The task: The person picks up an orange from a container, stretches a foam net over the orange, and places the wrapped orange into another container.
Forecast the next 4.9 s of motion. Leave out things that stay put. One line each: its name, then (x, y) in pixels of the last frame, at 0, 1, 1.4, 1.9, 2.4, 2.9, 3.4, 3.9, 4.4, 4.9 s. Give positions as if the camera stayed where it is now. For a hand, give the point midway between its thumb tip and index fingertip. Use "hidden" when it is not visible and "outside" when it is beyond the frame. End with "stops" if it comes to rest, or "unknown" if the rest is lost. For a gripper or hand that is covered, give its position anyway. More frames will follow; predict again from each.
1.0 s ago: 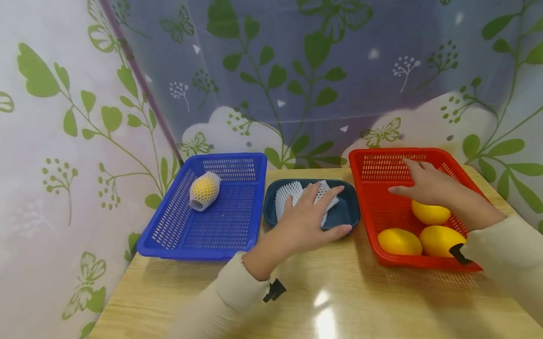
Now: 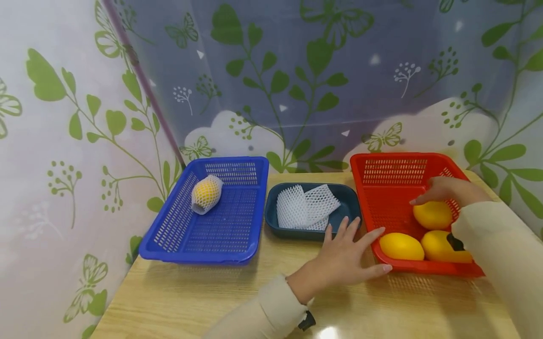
yellow-orange citrus fruit: (433, 214) (432, 214) (432, 214) (427, 210) (422, 207) (412, 195) (406, 184) (387, 185) (354, 201) (336, 214)

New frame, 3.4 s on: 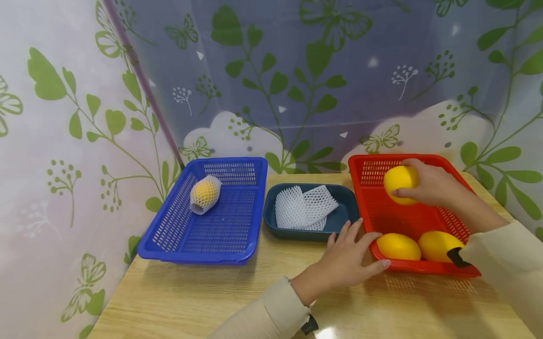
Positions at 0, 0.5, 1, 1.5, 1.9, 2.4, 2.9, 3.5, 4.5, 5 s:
yellow-orange citrus fruit: (403, 185) (385, 186) (352, 201) (334, 214) (328, 220) (327, 224) (320, 232) (317, 246) (314, 263) (314, 266)
left hand: (380, 243) (348, 201) (327, 190) (321, 198) (321, 206) (321, 211) (315, 220) (312, 234) (310, 251) (311, 253)
right hand: (391, 178) (374, 180) (347, 198) (332, 213) (325, 219) (324, 220) (319, 227) (315, 238) (313, 255) (313, 257)

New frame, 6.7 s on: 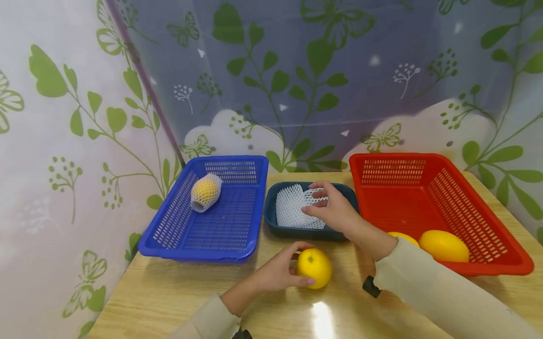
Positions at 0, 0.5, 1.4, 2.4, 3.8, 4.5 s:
white foam net sleeve: (290, 205) (290, 205) (289, 206) (291, 199) (315, 199) (306, 218)
left hand: (312, 257) (313, 257) (312, 258) (312, 258) (292, 220) (292, 197)
right hand: (305, 197) (299, 193) (299, 205) (304, 197) (328, 200) (319, 218)

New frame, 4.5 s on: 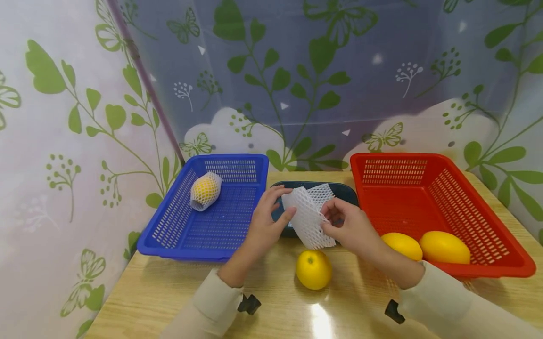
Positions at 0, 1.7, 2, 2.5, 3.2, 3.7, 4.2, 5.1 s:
white foam net sleeve: (308, 218) (296, 236) (309, 226) (314, 243) (314, 263) (315, 264) (315, 265) (315, 258)
left hand: (292, 197) (296, 216) (294, 218) (294, 240) (296, 254) (295, 255) (296, 258) (300, 250)
right hand: (320, 218) (313, 215) (319, 218) (326, 235) (326, 251) (328, 256) (328, 253) (323, 245)

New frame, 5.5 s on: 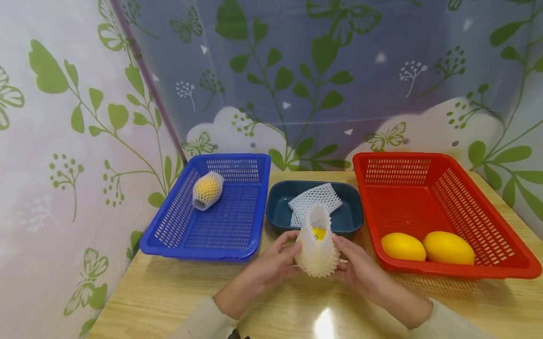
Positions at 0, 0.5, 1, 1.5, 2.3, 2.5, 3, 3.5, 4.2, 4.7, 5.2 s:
left hand: (302, 236) (302, 231) (299, 228) (298, 228) (300, 230) (299, 227) (297, 223) (299, 229) stops

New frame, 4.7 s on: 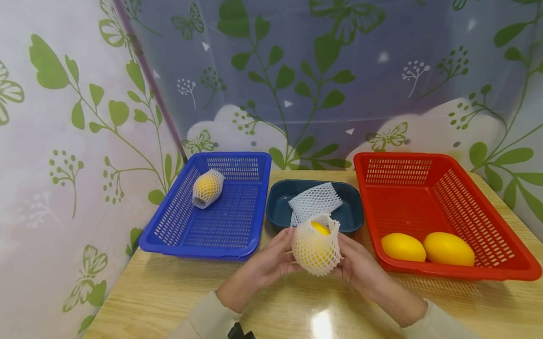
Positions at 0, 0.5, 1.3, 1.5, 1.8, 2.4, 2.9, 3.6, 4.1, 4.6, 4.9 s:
left hand: (298, 226) (299, 229) (300, 231) (299, 228) (300, 230) (298, 222) (305, 230) (300, 234) (302, 236) stops
right hand: (325, 229) (325, 230) (327, 229) (328, 231) (329, 230) (328, 231) (325, 234) (320, 242) stops

